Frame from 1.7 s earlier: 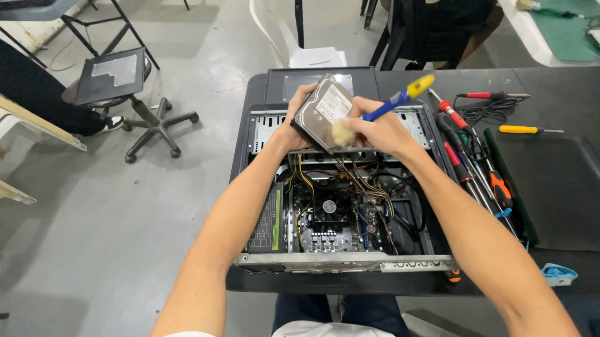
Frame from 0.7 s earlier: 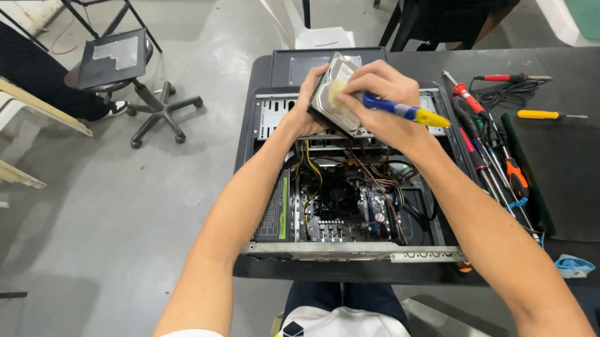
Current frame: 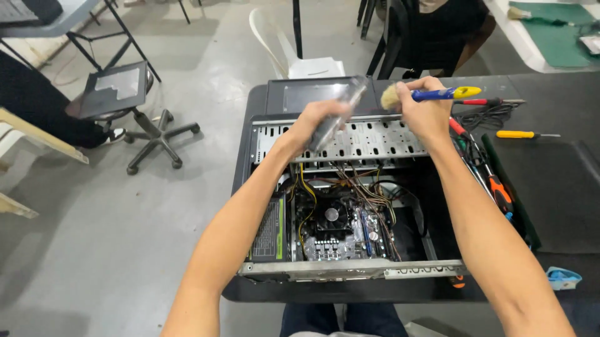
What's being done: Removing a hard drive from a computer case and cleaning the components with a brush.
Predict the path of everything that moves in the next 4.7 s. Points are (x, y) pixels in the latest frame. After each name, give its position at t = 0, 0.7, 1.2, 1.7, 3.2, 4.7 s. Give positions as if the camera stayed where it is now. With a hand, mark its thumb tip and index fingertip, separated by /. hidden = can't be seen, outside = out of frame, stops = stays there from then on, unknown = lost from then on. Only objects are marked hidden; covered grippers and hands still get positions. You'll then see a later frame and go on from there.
hard drive with blue circuit board: (337, 114) (357, 134) stops
paintbrush with blue and yellow handle: (431, 95) (394, 83) (385, 95) (383, 95) (381, 100) (394, 95)
left hand: (346, 108)/(349, 111) (362, 162)/(356, 97) (360, 168)/(355, 100) (356, 166)/(350, 113) stops
right hand: (397, 86)/(404, 89) (370, 84)/(384, 83) (370, 105)/(377, 103) (363, 99)/(372, 98) (359, 126)/(377, 125) (369, 104)/(380, 110)

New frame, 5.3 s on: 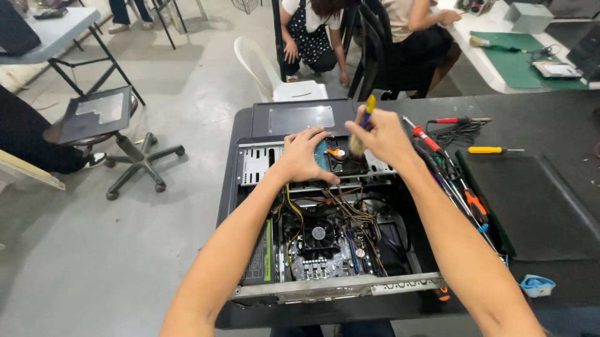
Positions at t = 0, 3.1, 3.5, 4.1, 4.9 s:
paintbrush with blue and yellow handle: (364, 124) hidden (585, 313) (356, 139) (354, 135)

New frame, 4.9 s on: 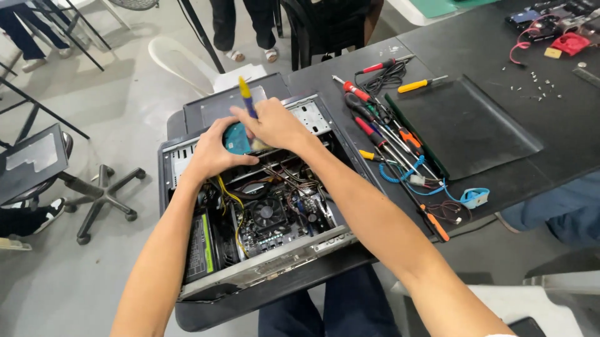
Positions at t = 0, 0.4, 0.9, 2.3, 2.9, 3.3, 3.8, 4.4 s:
hard drive with blue circuit board: (251, 137) (250, 137) (250, 136) (234, 145) stops
paintbrush with blue and yellow handle: (251, 112) (254, 123) (255, 121) (279, 99) (277, 101) (280, 96) (269, 98) (268, 97)
small yellow-handled screwdriver: (373, 156) (373, 156) (373, 156) (256, 84) (225, 124) (143, 130) (147, 200) (153, 208)
left hand: (257, 163)/(240, 120) (258, 163)/(240, 121) (256, 164)/(241, 122) (249, 99)/(278, 99) (228, 129)/(221, 138) (152, 142)/(162, 150) (148, 201)/(143, 208) (162, 213)/(157, 216)
right hand: (230, 113)/(252, 143) (234, 120)/(251, 141) (232, 121)/(247, 148) (262, 109)/(297, 123) (254, 98)/(276, 128) (257, 85)/(270, 118) (247, 93)/(261, 121) (242, 90)/(258, 117)

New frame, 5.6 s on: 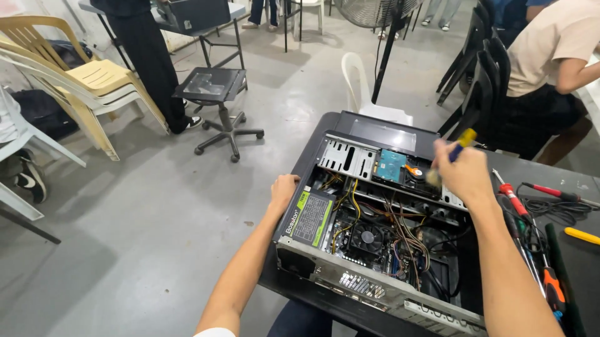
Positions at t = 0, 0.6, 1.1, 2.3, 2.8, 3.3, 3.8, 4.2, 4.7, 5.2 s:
paintbrush with blue and yellow handle: (452, 156) (450, 158) (445, 159) (456, 158) (440, 160) (442, 160) (441, 158) (435, 157) (443, 154) (454, 156)
small yellow-handled screwdriver: hidden (288, 180) (293, 183) hidden hidden (302, 185) hidden hidden hidden hidden
left hand: (298, 183)/(303, 182) (292, 183)/(286, 184) (299, 187)/(294, 184) (403, 200)/(410, 153) stops
right hand: (434, 146)/(436, 175) (432, 142)/(433, 170) (427, 151)/(431, 174) (440, 145)/(436, 170) (419, 152)/(424, 184) (420, 151)/(424, 178) (414, 151)/(418, 176) (411, 150)/(421, 171) (435, 139)/(443, 156) (436, 149)/(444, 169)

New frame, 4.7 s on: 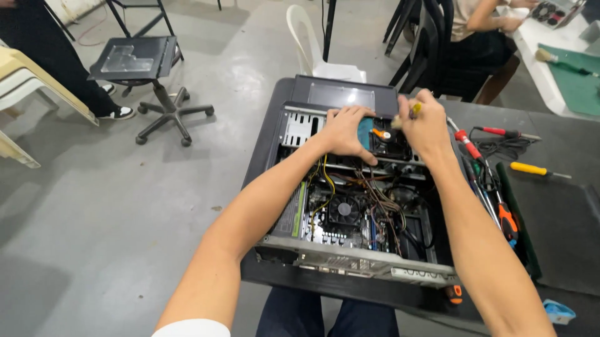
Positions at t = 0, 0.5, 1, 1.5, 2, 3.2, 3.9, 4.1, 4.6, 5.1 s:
hard drive with blue circuit board: (380, 137) (379, 138) (380, 136) (380, 133) (378, 134) (377, 135) (376, 135) (379, 136) (374, 126) (374, 125)
paintbrush with blue and yellow handle: (409, 114) (418, 115) (420, 118) (407, 117) (411, 117) (410, 116) (405, 116) (430, 114) (439, 119) (426, 124)
left hand: (378, 165)/(375, 115) (377, 166)/(375, 117) (378, 165)/(377, 114) (380, 165)/(378, 113) (376, 166)/(381, 111) (378, 168)/(381, 113) (378, 168)/(379, 113) (378, 166)/(377, 116) (380, 156)/(367, 106) (374, 167)/(371, 101)
right hand: (400, 99)/(409, 116) (401, 109)/(410, 129) (399, 112)/(409, 138) (389, 117)/(402, 137) (388, 116)/(397, 147) (391, 111)/(398, 145) (385, 105)/(390, 135) (411, 95)/(413, 118) (418, 121)/(422, 118) (414, 121)/(415, 124)

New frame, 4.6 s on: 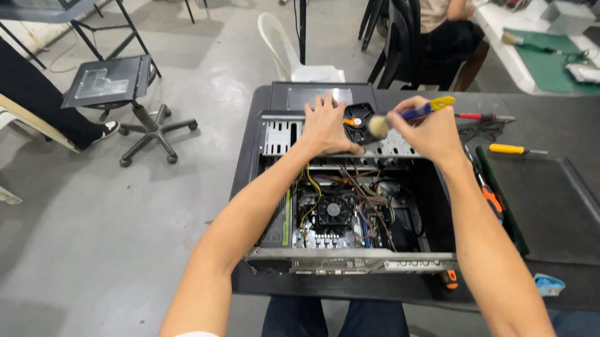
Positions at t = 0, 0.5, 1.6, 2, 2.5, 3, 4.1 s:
paintbrush with blue and yellow handle: (412, 113) (401, 118) (370, 120) (389, 115) (387, 115) (388, 116) (385, 120)
left hand: (362, 154)/(343, 107) (357, 166)/(346, 101) (339, 160)/(340, 102) stops
right hand: (392, 117)/(396, 114) (389, 117)/(390, 120) (354, 129)/(361, 133) (367, 114)/(368, 121) (361, 113)/(364, 121) (363, 113)/(369, 125) (361, 120)/(366, 132)

